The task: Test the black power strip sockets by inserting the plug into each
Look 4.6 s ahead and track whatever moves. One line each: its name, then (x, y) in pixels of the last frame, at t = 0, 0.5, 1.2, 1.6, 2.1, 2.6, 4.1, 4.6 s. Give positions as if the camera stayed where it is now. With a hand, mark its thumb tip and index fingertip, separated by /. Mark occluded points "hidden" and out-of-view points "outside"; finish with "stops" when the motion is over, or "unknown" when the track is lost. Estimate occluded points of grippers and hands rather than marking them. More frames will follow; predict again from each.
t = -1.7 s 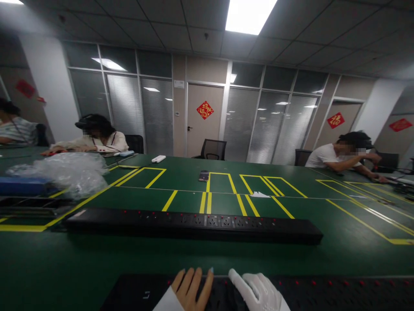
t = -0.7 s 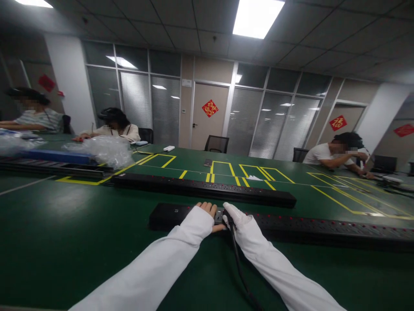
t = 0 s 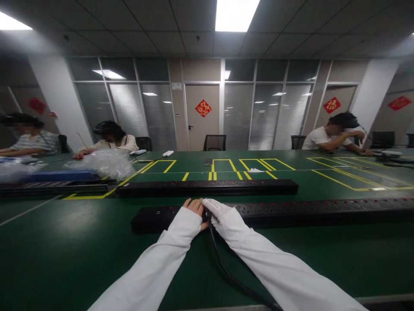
right hand: (213, 217)/(204, 199) (215, 217)/(206, 197) (213, 217)/(206, 199) (214, 217)/(207, 199) (213, 217)/(206, 199) (212, 218)/(206, 200) (204, 214)/(205, 205) (205, 214)/(205, 205)

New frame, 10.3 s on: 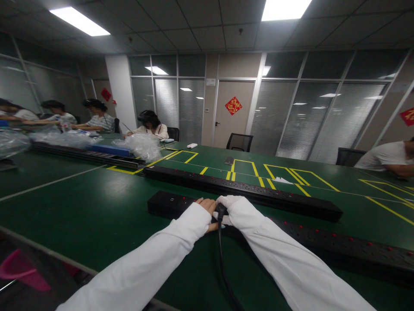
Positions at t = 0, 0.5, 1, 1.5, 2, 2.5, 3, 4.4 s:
black power plug with cable: (221, 210) (221, 210) (221, 209) (221, 209) (221, 210) (221, 209) (230, 203) (230, 211)
right hand: (214, 215)/(219, 206) (214, 215)/(219, 205) (215, 215)/(219, 205) (215, 215)/(219, 205) (215, 215)/(219, 206) (215, 215)/(219, 205) (224, 202)/(223, 199) (230, 212)/(228, 201)

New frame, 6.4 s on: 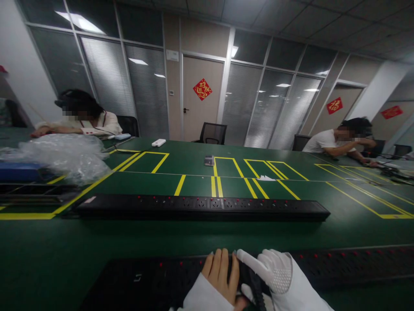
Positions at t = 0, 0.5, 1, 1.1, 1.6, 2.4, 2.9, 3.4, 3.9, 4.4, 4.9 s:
black power plug with cable: (246, 274) (244, 275) (243, 275) (240, 278) (243, 274) (246, 277) (249, 290) stops

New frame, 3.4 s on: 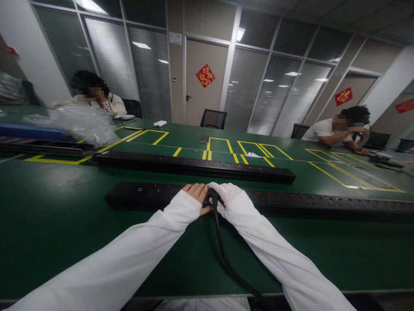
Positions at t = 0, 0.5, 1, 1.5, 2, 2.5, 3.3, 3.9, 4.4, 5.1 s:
black power plug with cable: (213, 196) (212, 196) (213, 197) (213, 196) (212, 197) (213, 198) (236, 185) (230, 193) (226, 196) (210, 196)
right hand: (216, 201)/(210, 184) (216, 200)/(211, 183) (216, 201)/(210, 184) (218, 202)/(211, 184) (210, 209)/(210, 184) (210, 208)/(209, 185) (233, 187)/(229, 177) (226, 196)/(224, 184) (232, 201)/(225, 185) (217, 199)/(213, 184)

